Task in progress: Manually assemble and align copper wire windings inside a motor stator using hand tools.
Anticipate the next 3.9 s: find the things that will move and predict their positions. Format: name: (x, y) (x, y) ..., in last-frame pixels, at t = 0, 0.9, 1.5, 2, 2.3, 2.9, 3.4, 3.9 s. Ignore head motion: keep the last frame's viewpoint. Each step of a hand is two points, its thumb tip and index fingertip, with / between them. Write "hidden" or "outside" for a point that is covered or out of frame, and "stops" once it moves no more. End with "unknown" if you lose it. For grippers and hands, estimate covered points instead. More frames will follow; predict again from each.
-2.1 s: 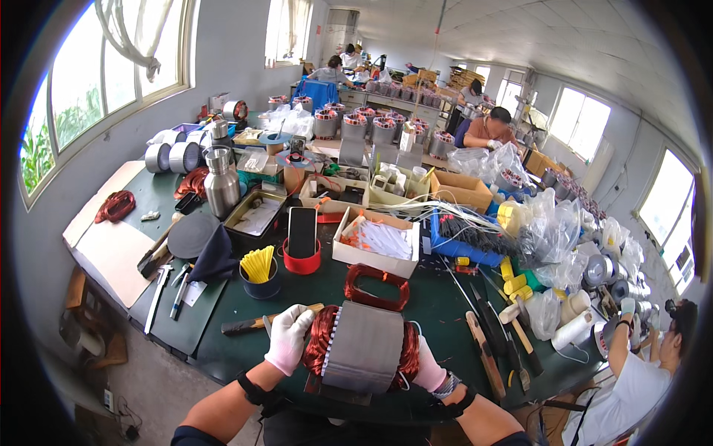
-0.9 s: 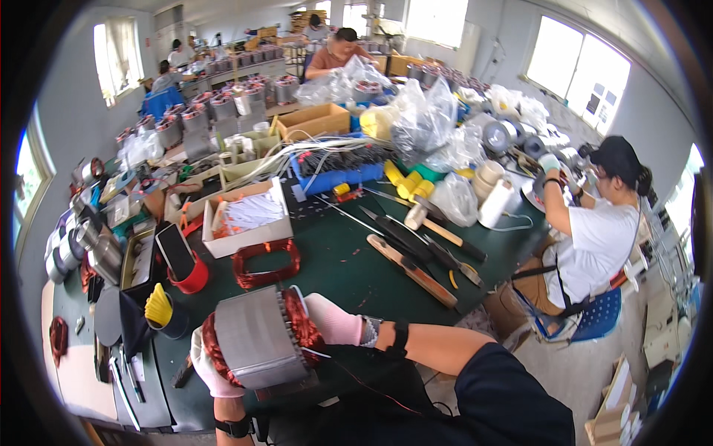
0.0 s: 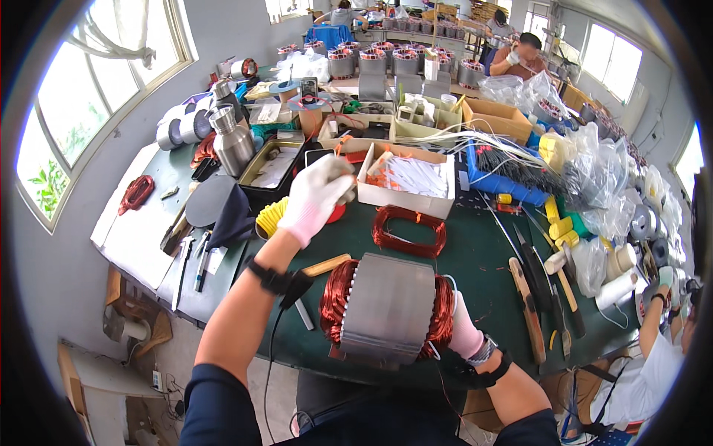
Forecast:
steel motor stator with copper windings: (387, 309) (389, 306) (387, 303) (374, 307) (385, 302) (388, 305) (432, 298) (433, 305)
left hand: (347, 180)/(351, 175) (380, 158)/(377, 155) (374, 155)/(374, 152) (322, 259)/(326, 253) (337, 295)/(344, 265) (347, 291)/(352, 270) (356, 287)/(366, 273) (359, 298)/(365, 282)
right hand: (421, 307)/(409, 287) (425, 304)/(413, 297) (419, 308)/(409, 298) (408, 308)/(405, 305) (418, 299)/(411, 297) (417, 316)/(413, 299) (476, 296)/(448, 295) (462, 309)/(440, 308)

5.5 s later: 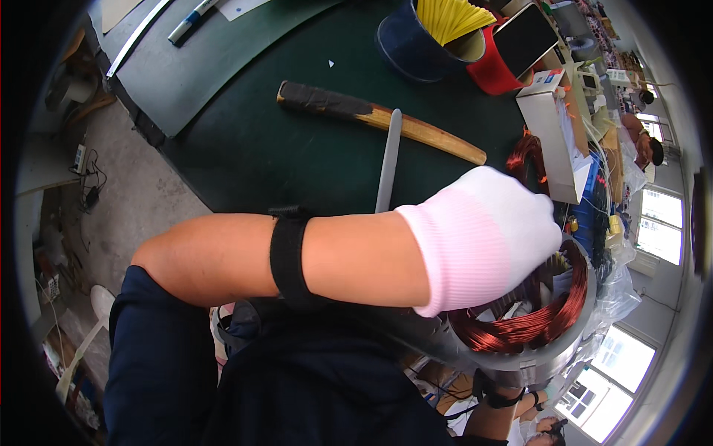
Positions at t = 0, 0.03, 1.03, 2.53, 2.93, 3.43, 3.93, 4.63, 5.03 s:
steel motor stator with copper windings: (526, 314) (526, 314) (525, 314) (405, 154) (428, 197) (449, 216) (490, 276) (521, 306) (523, 308)
black tool with pointed flat blade: (546, 303) (546, 303) (546, 303) (546, 303) (546, 303) (546, 303) (542, 333) hidden hidden
left hand: (499, 254)/(518, 236) (499, 252)/(515, 237) (507, 248)/(509, 234) (407, 77)/(415, 90) (448, 124)/(454, 129) (464, 156)/(477, 148) (468, 206)/(487, 200) (494, 240)/(504, 240) (497, 242)/(511, 242)
right hand: (522, 327)/(506, 288) (526, 329)/(509, 290) (496, 344)/(505, 310) (490, 341)/(496, 339) (501, 347)/(507, 343) (524, 307)/(529, 307) (520, 365)/(531, 358) (509, 368)/(514, 350) (521, 397)/(526, 389)

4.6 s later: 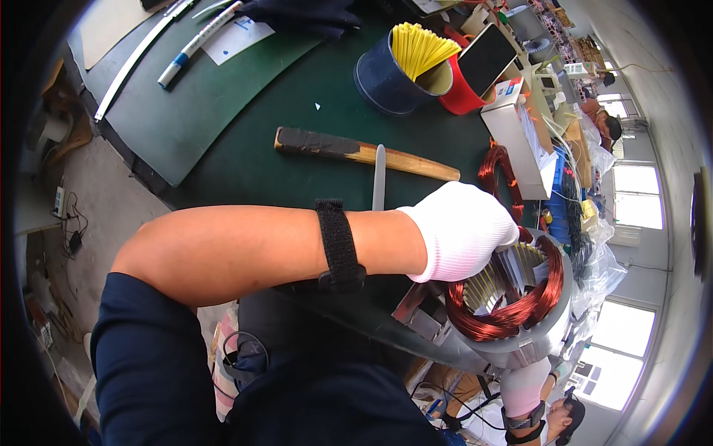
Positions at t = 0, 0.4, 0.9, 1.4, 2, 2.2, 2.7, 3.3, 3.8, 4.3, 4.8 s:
left hand: (477, 246)/(486, 245) (480, 247)/(492, 246) (478, 245)/(489, 243) (479, 245)/(492, 243) (479, 248)/(491, 246) (478, 251)/(489, 247) (476, 246)/(483, 245) (477, 247)/(477, 242) (478, 247)/(481, 230) stops
right hand: (510, 357)/(512, 340) (529, 381)/(531, 373) (522, 380)/(524, 371) (510, 365)/(512, 346) (524, 389)/(531, 386) (524, 376)/(530, 367) (521, 360)/(523, 337) (528, 373)/(532, 361) (519, 368)/(525, 354) (514, 361)/(516, 352) (514, 361)/(512, 345)

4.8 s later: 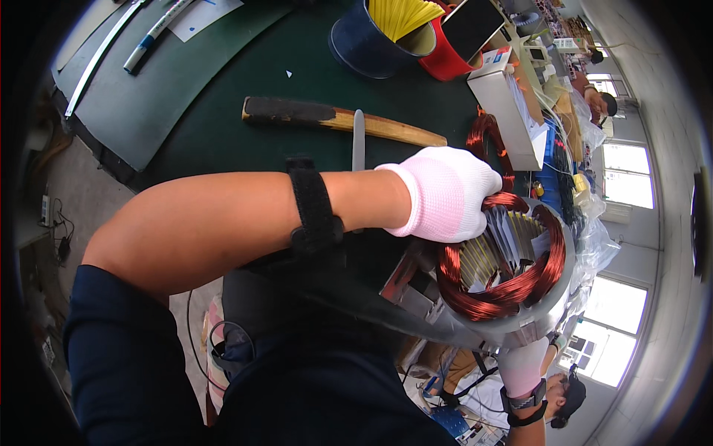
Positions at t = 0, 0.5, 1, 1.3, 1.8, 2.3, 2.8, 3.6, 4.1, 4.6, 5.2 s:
steel motor stator with copper windings: (505, 268) (503, 265) (502, 266) (502, 267) (498, 267) (504, 268) (503, 267) (434, 227) (450, 260) (436, 232) (439, 238)
left hand: (471, 217)/(468, 197) (474, 214)/(476, 195) (473, 213)/(479, 194) (475, 216)/(476, 198) (469, 214)/(474, 200) (472, 215)/(474, 199) (471, 216)/(476, 202) (456, 190)/(444, 183) (441, 212)/(428, 198) (403, 149)/(403, 143) (422, 130)/(422, 137)
right hand: (510, 336)/(507, 320) (520, 345)/(527, 331) (506, 341)/(509, 324) (520, 352)/(529, 348) (507, 330)/(508, 312) (518, 346)/(524, 338) (498, 326)/(501, 310) (497, 303)/(519, 288) (473, 260)/(482, 247) (518, 222)/(505, 213) (507, 250)/(510, 235)

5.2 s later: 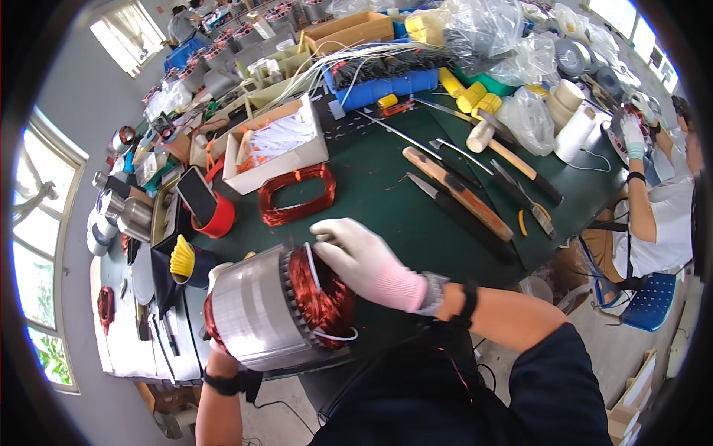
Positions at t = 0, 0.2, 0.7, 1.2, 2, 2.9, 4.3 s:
steel motor stator with copper windings: (276, 307) (269, 313) (267, 316) (267, 321) (254, 371) (265, 318) (284, 314)
long metal scissors: (524, 200) (524, 200) (541, 183) (382, 278) (331, 295) (344, 291) (309, 217)
left hand: (222, 283)/(241, 271) (217, 326)/(208, 306) (226, 310)/(239, 291) (223, 308)/(249, 289) (233, 327)/(234, 307) (251, 318)/(247, 295) (250, 308)/(245, 279)
right hand: (322, 247)/(320, 231) (498, 189)/(496, 187) (556, 208)/(553, 199) (426, 275)/(394, 267) (351, 307)/(351, 287) (384, 294)/(362, 285) (321, 258)/(320, 256)

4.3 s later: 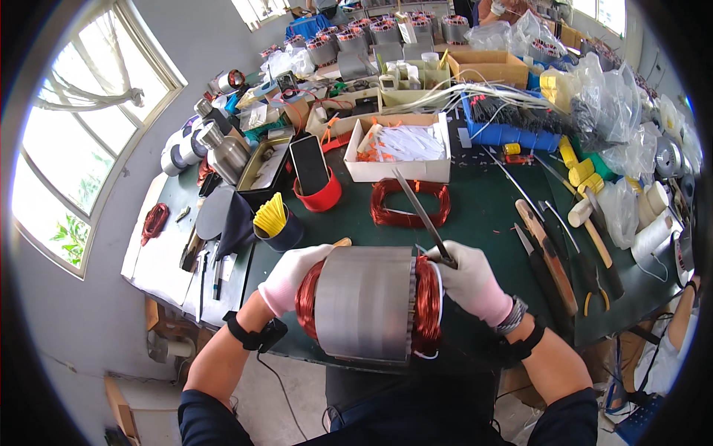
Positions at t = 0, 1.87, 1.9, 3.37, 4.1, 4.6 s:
steel motor stator with copper windings: (368, 303) (328, 313) (330, 312) (322, 340) (330, 287) (337, 274)
long metal scissors: (429, 226) (443, 295) (443, 295) (433, 307) (397, 288) (379, 286)
left hand: (334, 285)/(342, 257) (298, 287)/(298, 266) (301, 284)/(300, 264) (308, 315)/(311, 289) (312, 271)/(333, 266) (306, 265)/(321, 250)
right hand: (428, 267)/(426, 264) (461, 306)/(436, 298) (470, 305)/(443, 297) (435, 318)/(435, 312) (415, 303)/(411, 293) (414, 296)/(391, 284)

